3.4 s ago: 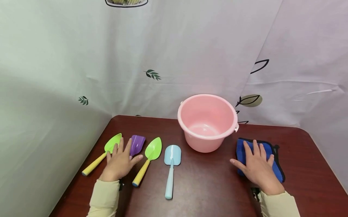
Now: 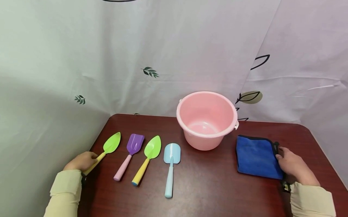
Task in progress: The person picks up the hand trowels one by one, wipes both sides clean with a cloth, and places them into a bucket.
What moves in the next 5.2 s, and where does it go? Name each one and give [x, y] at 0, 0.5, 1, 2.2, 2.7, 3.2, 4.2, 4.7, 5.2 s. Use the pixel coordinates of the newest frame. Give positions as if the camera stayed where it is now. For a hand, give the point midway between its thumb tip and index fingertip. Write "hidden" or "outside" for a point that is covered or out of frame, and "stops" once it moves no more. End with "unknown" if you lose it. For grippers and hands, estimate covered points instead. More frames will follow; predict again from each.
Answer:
green trowel with yellow handle: [104, 153] [104, 153] [105, 153] [107, 151] [108, 147] [115, 142] [144, 149] [160, 157] [176, 164]
blue cloth with black trim: [259, 157] [259, 157] [259, 158] [258, 155] [257, 151] [261, 148] [264, 153] [261, 155] [257, 158]

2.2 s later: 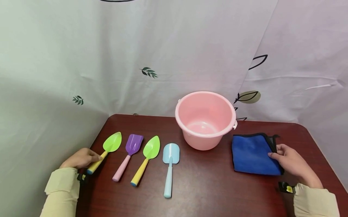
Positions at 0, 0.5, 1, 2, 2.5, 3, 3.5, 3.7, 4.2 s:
green trowel with yellow handle: [106, 152] [107, 148] [114, 143] [143, 150] [159, 157] [175, 164] [180, 164] [183, 166] [189, 170]
blue cloth with black trim: [256, 154] [255, 151] [259, 148] [261, 152] [257, 155] [253, 159] [249, 161] [245, 161] [236, 159]
left hand: [95, 161] [97, 158] [104, 153] [133, 160] [147, 168] [164, 173] [170, 171] [172, 171] [177, 172]
right hand: [272, 152] [270, 147] [274, 145] [278, 148] [273, 149] [262, 155] [255, 162] [254, 162] [246, 165]

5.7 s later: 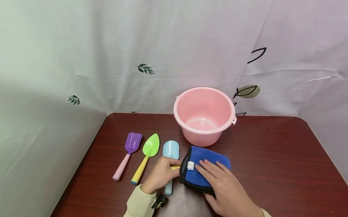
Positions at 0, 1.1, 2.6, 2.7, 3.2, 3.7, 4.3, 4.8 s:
green trowel with yellow handle: [178, 168] [184, 164] [190, 162] [190, 164] [189, 165] [182, 161] [185, 161] [191, 163]
blue cloth with black trim: [205, 169] [210, 164] [228, 155] [226, 157] [215, 162] [208, 164] [210, 165] [216, 163]
left hand: [186, 171] [183, 167] [178, 166] [178, 166] [185, 168] [185, 165] stops
right hand: [198, 182] [208, 172] [235, 163] [234, 163] [220, 165] [207, 172] [208, 174] [216, 173]

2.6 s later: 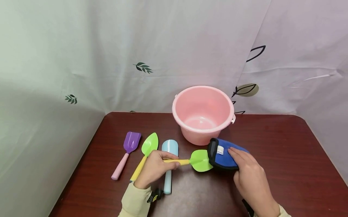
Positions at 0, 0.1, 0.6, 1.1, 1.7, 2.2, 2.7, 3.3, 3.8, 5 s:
green trowel with yellow handle: [189, 162] [189, 163] [188, 164] [181, 160] [184, 160] [190, 162] [190, 161] [190, 161] [194, 163] [188, 165]
blue cloth with black trim: [227, 154] [225, 155] [214, 161] [207, 163] [209, 164] [215, 162] [222, 159] [231, 156] [231, 152] [213, 161]
left hand: [177, 165] [177, 165] [184, 167] [184, 164] [184, 163] [182, 164] [178, 163] [178, 161] [183, 169] [181, 168]
right hand: [234, 162] [233, 162] [218, 164] [206, 171] [207, 173] [215, 172] [231, 163] [244, 157] [244, 155] [223, 162]

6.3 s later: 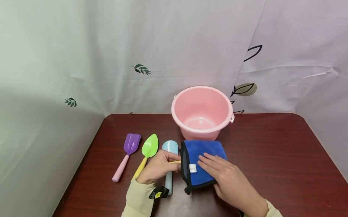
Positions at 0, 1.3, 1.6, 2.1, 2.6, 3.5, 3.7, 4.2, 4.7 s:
green trowel with yellow handle: [178, 162] [191, 159] [192, 161] [187, 164] [178, 162] [179, 161] [179, 161] [182, 163] [188, 161]
blue cloth with black trim: [203, 164] [226, 153] [222, 154] [210, 159] [201, 167] [202, 166] [202, 166] [205, 164] [208, 160]
right hand: [206, 172] [235, 154] [237, 153] [225, 161] [212, 169] [206, 173] [207, 172] [211, 169] [216, 166]

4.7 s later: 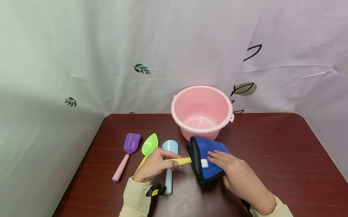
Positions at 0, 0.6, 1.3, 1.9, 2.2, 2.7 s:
green trowel with yellow handle: [188, 160] [188, 160] [181, 157] [176, 152] [174, 135] hidden
blue cloth with black trim: [208, 160] [213, 158] [227, 155] [227, 157] [227, 158] hidden
left hand: [177, 164] [173, 164] [166, 162] [158, 155] [155, 140] unknown
right hand: [216, 165] [223, 162] [240, 155] stops

